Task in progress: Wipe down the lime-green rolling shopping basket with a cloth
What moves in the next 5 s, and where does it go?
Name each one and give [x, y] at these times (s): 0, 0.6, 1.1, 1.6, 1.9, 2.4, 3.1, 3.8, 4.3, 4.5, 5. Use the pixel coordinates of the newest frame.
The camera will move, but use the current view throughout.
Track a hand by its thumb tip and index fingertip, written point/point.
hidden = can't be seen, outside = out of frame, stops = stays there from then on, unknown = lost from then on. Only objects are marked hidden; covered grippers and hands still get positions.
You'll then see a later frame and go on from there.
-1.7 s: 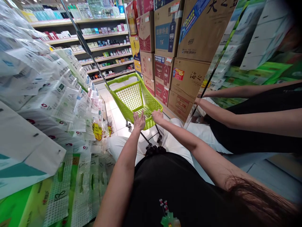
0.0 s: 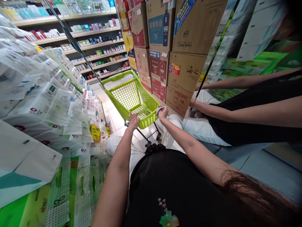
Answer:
small pale purple cloth: [159, 111] [163, 108] [161, 110] [160, 113] [150, 121] [154, 125] [156, 116] [157, 118] [159, 114] [158, 115] [151, 123]
right hand: [162, 111]/[161, 109] [165, 108]/[165, 106] [163, 111]/[163, 108] [161, 114]/[161, 111] [152, 122]/[152, 118] [155, 123]/[156, 120] [154, 119]/[158, 115] [156, 118]/[158, 115] [158, 115]/[159, 112] [157, 117]/[158, 113] [153, 122]/[155, 118]

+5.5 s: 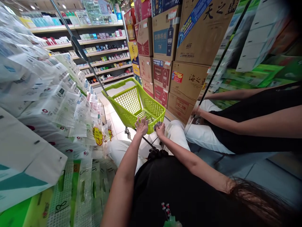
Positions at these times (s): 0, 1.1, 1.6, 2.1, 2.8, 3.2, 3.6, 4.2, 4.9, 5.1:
lime-green rolling shopping basket: [134, 106] [133, 106] [130, 107] [127, 109] [123, 108] stops
small pale purple cloth: [158, 125] [160, 125] [158, 123] [155, 124] [154, 120] [153, 121] [152, 125] [150, 117] [152, 115] [155, 112]
left hand: [147, 121]/[147, 117] [150, 119]/[147, 119] [150, 119]/[148, 118] [149, 119]/[148, 116] [144, 122]/[146, 113] [143, 122]/[144, 114] [143, 123]/[144, 114] [144, 124]/[145, 114] [142, 121]/[144, 115] [133, 120]/[136, 112]
right hand: [158, 126]/[160, 124] [159, 125]/[160, 124] [157, 126]/[160, 124] [155, 126]/[158, 125] [154, 123]/[156, 120] [152, 122]/[154, 120] [152, 125]/[154, 123] [152, 118]/[149, 115] [153, 117]/[151, 115] [155, 114]/[154, 113]

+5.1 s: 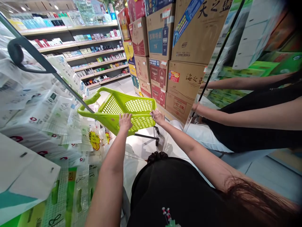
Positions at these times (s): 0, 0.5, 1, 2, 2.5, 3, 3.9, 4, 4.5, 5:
lime-green rolling shopping basket: [120, 112] [123, 113] [125, 113] [130, 115] [131, 115] [132, 115] [136, 115] stops
small pale purple cloth: [153, 114] [156, 114] [161, 113] [158, 114] [150, 115] [152, 114] [160, 113] [155, 113] [156, 115] [161, 112]
left hand: [131, 123]/[134, 115] [134, 125]/[136, 115] [132, 124]/[136, 114] [129, 125]/[131, 113] [130, 125]/[133, 114] [124, 123]/[125, 116] [128, 119]/[128, 117] [126, 118]/[127, 117] [123, 119]/[126, 117] [124, 118]/[122, 116]
right hand: [153, 116]/[152, 115] [155, 116]/[153, 115] [160, 114]/[157, 113] [157, 116]/[154, 112] [151, 119]/[147, 113] [151, 117]/[148, 113] [156, 115]/[154, 112] [152, 116]/[150, 113] [151, 117]/[149, 114] [157, 116]/[155, 112]

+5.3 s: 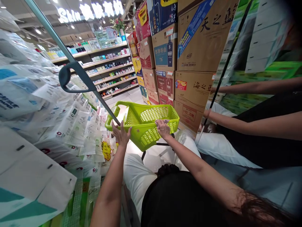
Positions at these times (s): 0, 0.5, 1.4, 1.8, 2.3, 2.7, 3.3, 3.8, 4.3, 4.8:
small pale purple cloth: [161, 122] [156, 124] [145, 126] [136, 125] [141, 127] [158, 126] [163, 127] [161, 125] [162, 126] [173, 124]
left hand: [131, 127]/[123, 123] [126, 126]/[121, 123] [124, 127]/[122, 125] [120, 127]/[123, 126] [121, 126]/[123, 126] [122, 126]/[123, 126] [122, 127]/[124, 126] [125, 127]/[124, 127] stops
right hand: [159, 127]/[157, 122] [155, 127]/[153, 123] [143, 131]/[140, 125] [133, 130]/[129, 126] [138, 134]/[134, 129] [153, 133]/[151, 127] [158, 131]/[156, 126] [158, 131]/[155, 127] [159, 132]/[155, 127] [171, 128]/[168, 123]

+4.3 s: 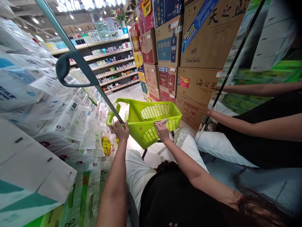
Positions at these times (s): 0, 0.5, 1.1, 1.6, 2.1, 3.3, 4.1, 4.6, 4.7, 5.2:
small pale purple cloth: [162, 122] [174, 122] [173, 118] [165, 119] [157, 121] [150, 120] [183, 116] [180, 118] [170, 118] [183, 122]
left hand: [126, 123]/[124, 122] [126, 123]/[123, 122] [126, 123]/[123, 122] [126, 123]/[124, 122] [124, 124]/[123, 123] [127, 125]/[120, 119] [141, 125]/[143, 120] [139, 122]/[140, 120] [139, 122]/[140, 121] [142, 124]/[143, 121]
right hand: [159, 128]/[155, 124] [171, 125]/[168, 120] [169, 122]/[167, 117] [162, 122]/[159, 118] [154, 125]/[150, 120] [148, 126]/[145, 121] [178, 119]/[175, 115] [175, 120]/[172, 115] [165, 122]/[161, 117] [180, 123]/[183, 118]

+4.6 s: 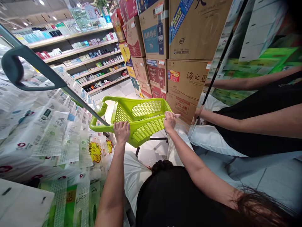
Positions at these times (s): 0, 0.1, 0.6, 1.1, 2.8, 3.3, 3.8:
small pale purple cloth: [172, 116] [161, 117] [175, 119] [172, 118] [143, 127] [150, 123] [173, 117]
right hand: [166, 118]/[164, 113] [156, 122]/[153, 116] [172, 120]/[175, 115] [167, 121]/[165, 117] [138, 133]/[134, 126] [147, 129]/[143, 124] [170, 120]/[171, 115]

